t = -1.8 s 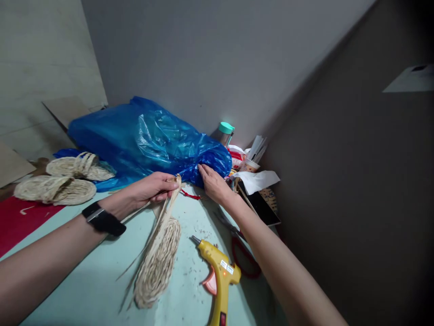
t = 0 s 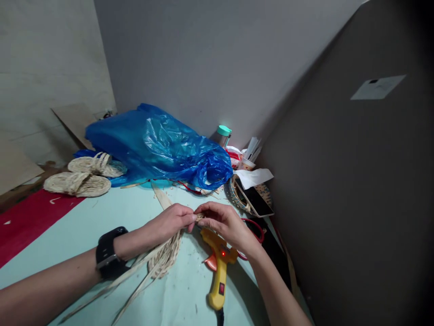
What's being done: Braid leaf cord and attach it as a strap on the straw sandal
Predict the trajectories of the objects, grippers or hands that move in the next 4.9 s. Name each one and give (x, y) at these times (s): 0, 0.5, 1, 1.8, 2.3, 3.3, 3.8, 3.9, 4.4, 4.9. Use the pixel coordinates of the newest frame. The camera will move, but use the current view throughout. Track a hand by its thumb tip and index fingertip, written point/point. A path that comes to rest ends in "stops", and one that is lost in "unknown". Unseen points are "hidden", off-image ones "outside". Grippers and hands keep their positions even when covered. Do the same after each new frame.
bunch of dried leaf strips: (166, 246) (176, 244) (164, 241) (145, 262) (154, 194) (189, 223) (184, 216) (186, 214) (191, 220) (193, 206)
red string: (190, 188) (190, 188) (190, 188) (190, 188) (188, 186) (220, 220) (211, 184) (211, 181) (210, 189) (217, 185)
left hand: (199, 218)/(190, 231) (199, 215)/(197, 228) (198, 215)/(192, 229) (184, 212)/(195, 217) (175, 172)/(173, 182) (212, 198)/(210, 203) (206, 200)/(205, 203) (205, 198)/(202, 203) (201, 194)/(200, 191) (200, 191)/(201, 189)
right hand: (197, 222)/(194, 216) (199, 209)/(201, 223) (202, 218)/(190, 215) (199, 192)/(202, 215) (184, 191)/(187, 188) (210, 207)/(201, 208) (203, 187)/(200, 189) (203, 188)/(202, 191) (201, 199)/(201, 203) (204, 194)/(202, 199)

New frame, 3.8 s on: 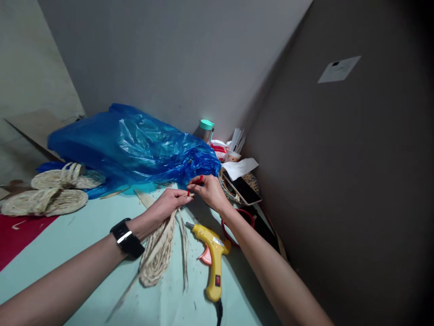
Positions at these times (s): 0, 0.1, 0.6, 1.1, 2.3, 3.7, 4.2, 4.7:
bunch of dried leaf strips: (174, 217) (176, 215) (182, 220) (182, 206) (177, 216) (164, 205) stops
red string: (199, 181) (198, 178) (197, 186) (204, 182) (179, 178) (180, 177) (179, 178) (179, 183)
left hand: (195, 197)/(194, 201) (193, 196)/(191, 201) (189, 192)/(188, 189) (188, 190)/(189, 188) (191, 195)/(191, 191) unknown
right hand: (190, 185)/(188, 187) (191, 186)/(190, 190) (190, 198)/(190, 202) (192, 192)/(190, 198) (188, 195)/(185, 197) (186, 182)/(181, 184) (186, 183)/(182, 187) (182, 188)/(181, 194)

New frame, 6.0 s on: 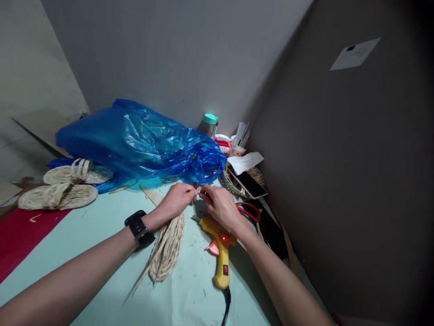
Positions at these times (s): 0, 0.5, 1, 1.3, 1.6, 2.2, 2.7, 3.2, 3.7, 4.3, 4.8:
bunch of dried leaf strips: (170, 225) (171, 216) (171, 208) (174, 205) (175, 212) (183, 222) (189, 217) (188, 218) (184, 219) (186, 223) (190, 240)
yellow hot glue gun: (222, 241) (222, 241) (222, 239) (222, 220) (228, 211) stops
left hand: (201, 191)/(199, 187) (199, 187)/(198, 188) (195, 186)/(196, 188) (195, 188)/(196, 190) (194, 190)/(195, 191) (197, 206)/(197, 205) (195, 201)/(187, 203) (195, 205)/(187, 206) (193, 204)/(187, 205) (188, 202)/(184, 211) (189, 210)/(193, 216)
right hand: (204, 193)/(202, 195) (222, 265)/(227, 261) (216, 280)/(220, 252) (226, 246)/(229, 226) (231, 235)/(232, 222) (186, 206)/(187, 194) (197, 206)/(194, 200) (194, 207)/(193, 215) (191, 206)/(191, 209) (191, 198)/(189, 208) (192, 201)/(190, 214)

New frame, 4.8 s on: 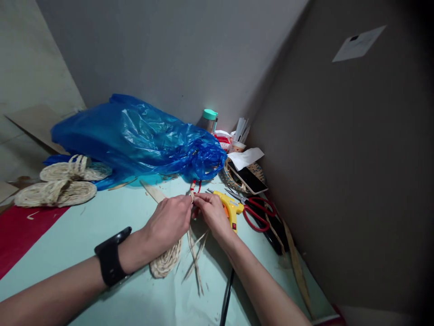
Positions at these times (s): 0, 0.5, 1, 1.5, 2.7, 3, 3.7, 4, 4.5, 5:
bunch of dried leaf strips: (191, 235) (193, 222) (195, 200) (194, 214) (192, 201) (205, 240) (189, 212) (180, 226) (173, 233) (187, 212)
left hand: (190, 206)/(194, 212) (198, 193)/(195, 202) (197, 193)/(195, 197) (197, 192)/(196, 194) (190, 199)/(187, 211) (189, 217)/(198, 214) (199, 195)/(200, 197) (198, 195)/(198, 195) (198, 196)/(197, 196) (196, 199)/(196, 202)
right hand: (193, 197)/(191, 210) (195, 196)/(189, 204) (197, 200)/(196, 210) (203, 199)/(200, 209) (196, 199)/(197, 211) (196, 197)/(190, 206) (194, 199)/(190, 210) (199, 203)/(196, 207) (197, 212)/(193, 207) (197, 198)/(190, 203)

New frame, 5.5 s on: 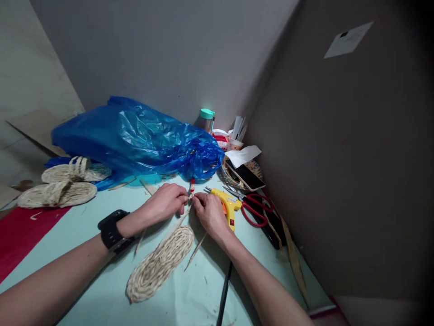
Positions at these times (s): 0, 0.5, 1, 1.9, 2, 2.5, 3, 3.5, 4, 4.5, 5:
bunch of dried leaf strips: (187, 210) (204, 236) (197, 223) (188, 210) (187, 212) (184, 212) (182, 212) (191, 201) (194, 213) (190, 201) (189, 198)
left hand: (189, 199)/(184, 210) (199, 212)/(192, 217) (197, 195)/(196, 201) (195, 199)/(192, 203) (195, 200)/(193, 203) (197, 202)/(193, 199) (192, 203)/(188, 200) (190, 207)/(189, 216) (194, 200)/(189, 208) (193, 203)/(187, 207) (193, 204)/(188, 211)
right hand: (195, 199)/(192, 211) (195, 196)/(193, 208) (195, 199)/(190, 210) (196, 197)/(195, 202) (197, 196)/(193, 201) (193, 200)/(184, 199) (190, 199)/(189, 210) (193, 200)/(188, 211) (192, 199)/(189, 210) (198, 207)/(192, 212) (189, 218)/(184, 214)

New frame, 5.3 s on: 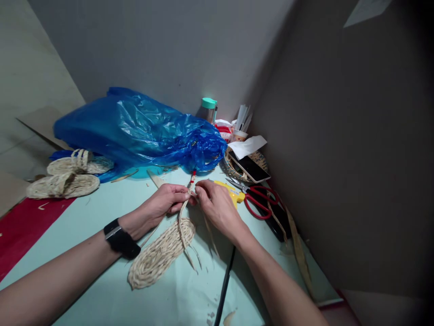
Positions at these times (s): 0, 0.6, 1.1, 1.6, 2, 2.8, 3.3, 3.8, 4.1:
bunch of dried leaf strips: (186, 206) (190, 212) (202, 216) (194, 211) (190, 212) (185, 208) (188, 213) (190, 213) (192, 214)
left hand: (194, 197)/(190, 201) (186, 196)/(183, 206) (192, 197)/(186, 210) (195, 194)/(191, 197) (196, 197)/(189, 204) (194, 200)/(193, 204) (187, 201)/(183, 211) (191, 202)/(184, 212) (194, 194)/(192, 198)
right hand: (196, 189)/(192, 193) (192, 193)/(195, 208) (189, 192)/(189, 202) (190, 197)/(187, 207) (197, 201)/(195, 202) (193, 192)/(192, 204) (190, 198)/(196, 211) (185, 197)/(193, 208) (184, 196)/(188, 207)

